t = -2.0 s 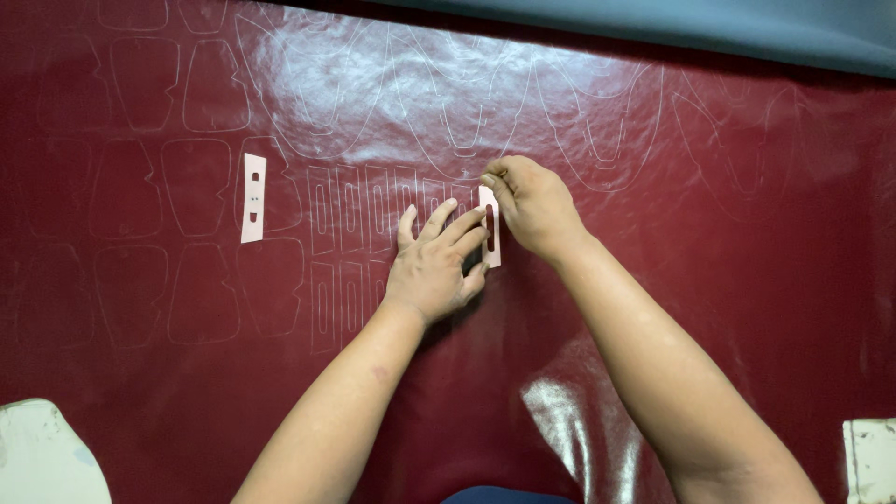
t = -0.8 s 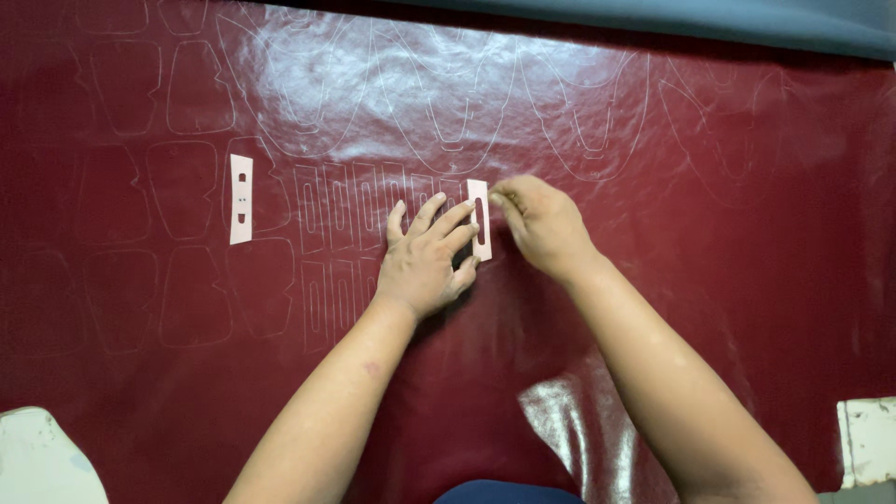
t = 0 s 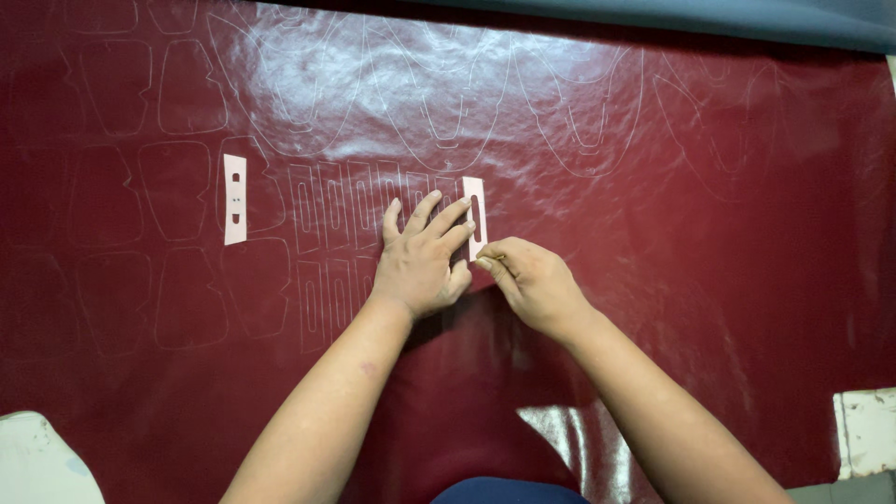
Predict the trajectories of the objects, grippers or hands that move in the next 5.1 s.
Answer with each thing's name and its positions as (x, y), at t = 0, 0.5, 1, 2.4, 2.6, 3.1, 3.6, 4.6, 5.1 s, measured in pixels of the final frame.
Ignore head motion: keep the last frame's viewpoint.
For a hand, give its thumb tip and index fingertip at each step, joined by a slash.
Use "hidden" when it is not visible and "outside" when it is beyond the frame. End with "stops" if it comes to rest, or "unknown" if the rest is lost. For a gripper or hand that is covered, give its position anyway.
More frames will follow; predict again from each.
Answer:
pale pink template with a long slot: (476, 218) (475, 217) (475, 218) (475, 219) (476, 218) (505, 211) stops
thin brass marking pen: (489, 256) (479, 225) (490, 218) hidden hidden hidden hidden hidden hidden
left hand: (463, 269)/(469, 226) (476, 255)/(469, 214) (477, 257)/(464, 200) (473, 259)/(469, 212) (474, 258)/(473, 217) (507, 252)/(503, 209) (497, 248)/(487, 190) (493, 253)/(490, 189) (501, 247)/(498, 210)
right hand: (482, 263)/(484, 253) (479, 232)/(479, 222) (487, 225)/(488, 216) (533, 228)/(533, 206) (534, 232)/(536, 211) (533, 233)/(535, 210) (515, 252)/(515, 219) stops

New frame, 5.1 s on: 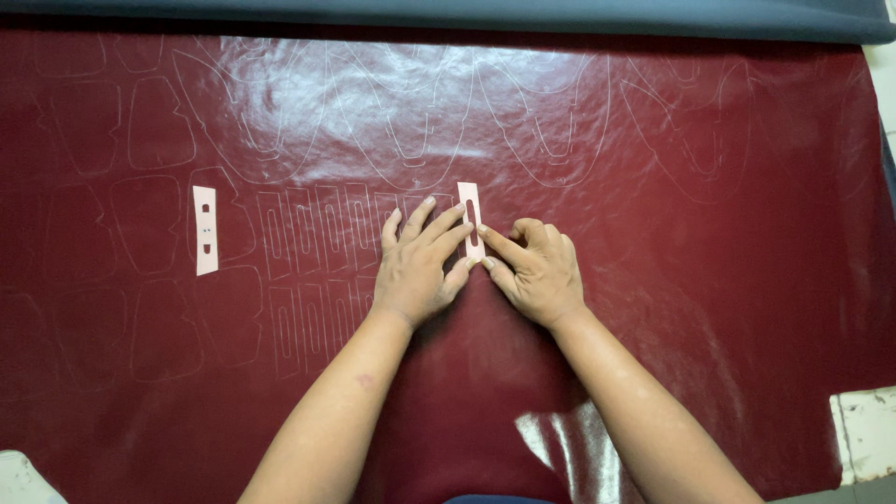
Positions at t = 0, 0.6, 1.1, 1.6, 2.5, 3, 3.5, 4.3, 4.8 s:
thin brass marking pen: hidden hidden (472, 190) (464, 178) (489, 229) (492, 250) (479, 259) (483, 217) (482, 228)
left hand: (473, 262)/(468, 226) (472, 262)/(467, 223) (471, 263)/(468, 228) (470, 263)/(468, 228) (471, 263)/(470, 246) (457, 261)/(470, 243) (457, 264)/(469, 242) (473, 263)/(459, 205) (472, 264)/(460, 207)
right hand: (487, 264)/(483, 231) (489, 264)/(484, 231) (470, 190)/(473, 186) (459, 180)/(463, 175) (486, 231)/(489, 226) (488, 255)/(491, 248) (475, 266)/(475, 256) (481, 217)/(485, 211) (480, 233)/(483, 227)

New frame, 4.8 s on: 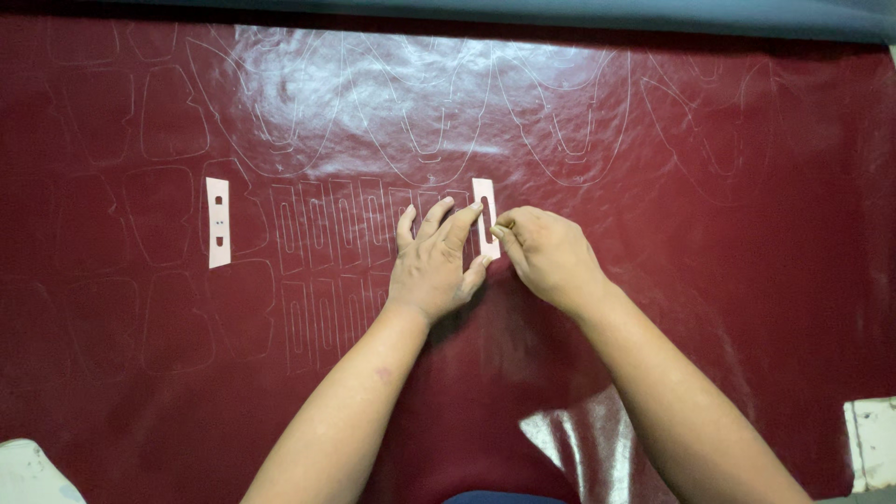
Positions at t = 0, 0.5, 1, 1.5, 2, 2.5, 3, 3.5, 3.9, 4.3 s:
pale pink template with a long slot: (486, 220) (486, 219) (485, 218) (486, 220) (487, 220) (515, 221) stops
thin brass marking pen: (500, 227) (493, 186) (501, 202) (526, 214) (550, 225) (573, 235) stops
left hand: (487, 262)/(477, 204) (487, 261)/(481, 231) (487, 261)/(482, 234) (485, 261)/(479, 230) (482, 258)/(483, 229) (516, 265)/(512, 231) (514, 260)/(512, 228) (513, 262)/(506, 207) (513, 263)/(514, 235) (511, 261)/(513, 233)
right hand: (498, 232)/(501, 226) (489, 190)/(493, 181) (500, 204)/(499, 204) (565, 236)/(568, 217) stops

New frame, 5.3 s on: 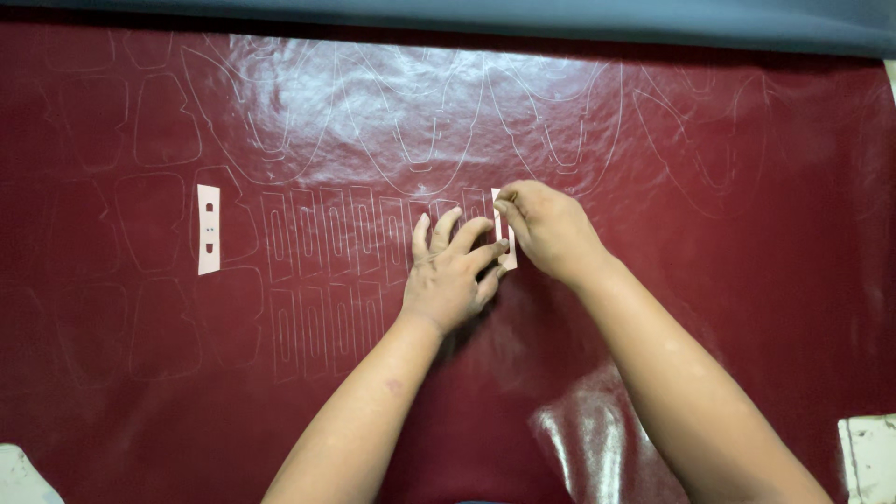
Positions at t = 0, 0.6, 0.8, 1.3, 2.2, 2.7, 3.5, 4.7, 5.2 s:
thin brass marking pen: (505, 200) (525, 178) (521, 187) (532, 261) (515, 263) (512, 256) (520, 232) (553, 211) hidden
left hand: (503, 272)/(503, 250) (499, 271)/(500, 248) (501, 271)/(500, 248) (493, 271)/(499, 247) (492, 272)/(498, 246) (503, 269)/(495, 250) (502, 270)/(492, 215) (501, 269)/(490, 216) (518, 271)/(516, 233)
right hand: (501, 207)/(502, 201) (516, 178)/(518, 174) (519, 190)/(522, 187) (530, 264)/(532, 256) (512, 269)/(513, 259) (508, 261)/(510, 251) (515, 235)/(517, 229) (546, 214)/(545, 218) (556, 257)/(561, 236)

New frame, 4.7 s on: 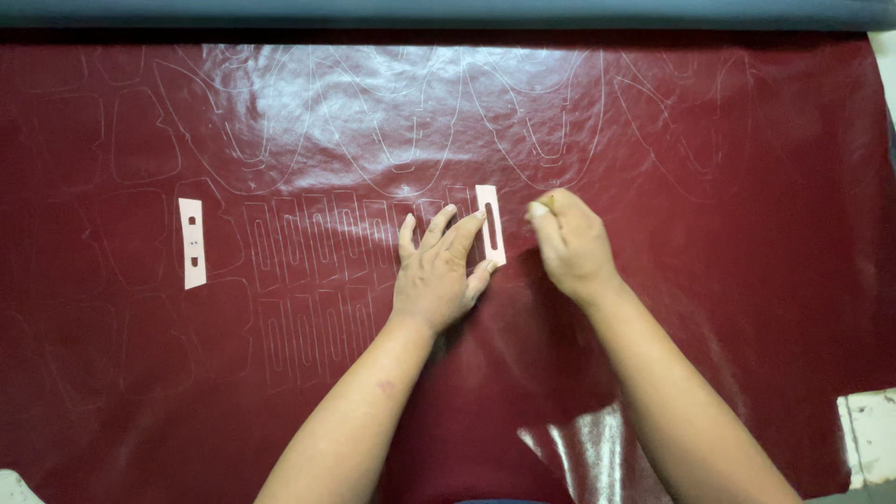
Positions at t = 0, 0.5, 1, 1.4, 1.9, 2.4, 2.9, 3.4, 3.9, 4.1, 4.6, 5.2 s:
pale pink template with a long slot: (491, 225) (508, 225) (519, 228) stops
thin brass marking pen: (542, 204) hidden hidden hidden hidden hidden hidden hidden hidden hidden (515, 216) (518, 177)
left hand: (494, 266)/(480, 214) (511, 268)/(507, 230) (529, 272)/(518, 232) (495, 256)/(503, 209) (509, 263)/(502, 209) (516, 267)/(508, 218) (514, 275)/(519, 234) (524, 272)/(516, 240) (521, 269)/(515, 241) (520, 273)/(516, 246) stops
right hand: (535, 208)/(534, 213) (548, 251)/(552, 230) (538, 266)/(538, 237) (532, 269)/(535, 238) (530, 271)/(533, 238) (529, 270)/(534, 238) (532, 270)/(534, 239) (532, 270)/(531, 239) (536, 269)/(534, 238) (557, 226)/(556, 216) (512, 215)/(515, 210) (510, 181)/(512, 173)

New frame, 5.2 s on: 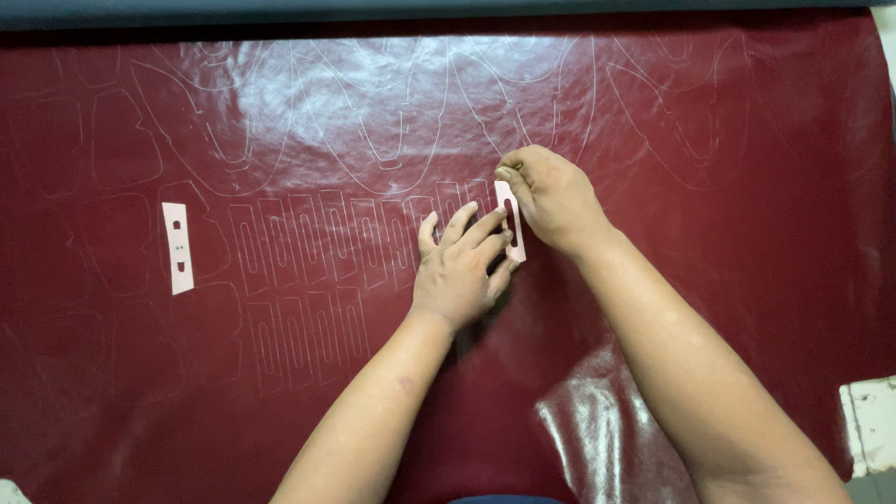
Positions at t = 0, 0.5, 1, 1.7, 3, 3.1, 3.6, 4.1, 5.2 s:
thin brass marking pen: (511, 168) (522, 170) (528, 210) (529, 263) (530, 223) (529, 228) (532, 227) (523, 206) hidden
left hand: (512, 264)/(506, 241) (513, 265)/(507, 240) (514, 268)/(510, 249) (494, 269)/(510, 245) (511, 269)/(496, 211) (509, 269)/(498, 212) (508, 270)/(500, 252) (508, 270)/(497, 254) (508, 271)/(511, 234)
right hand: (503, 172)/(505, 164) (512, 171)/(516, 166) (528, 210)/(532, 205) (523, 270)/(526, 262) (523, 225)/(524, 220) (522, 228)/(523, 224) (528, 228)/(527, 226) (517, 212)/(521, 204) (625, 344)/(637, 315)

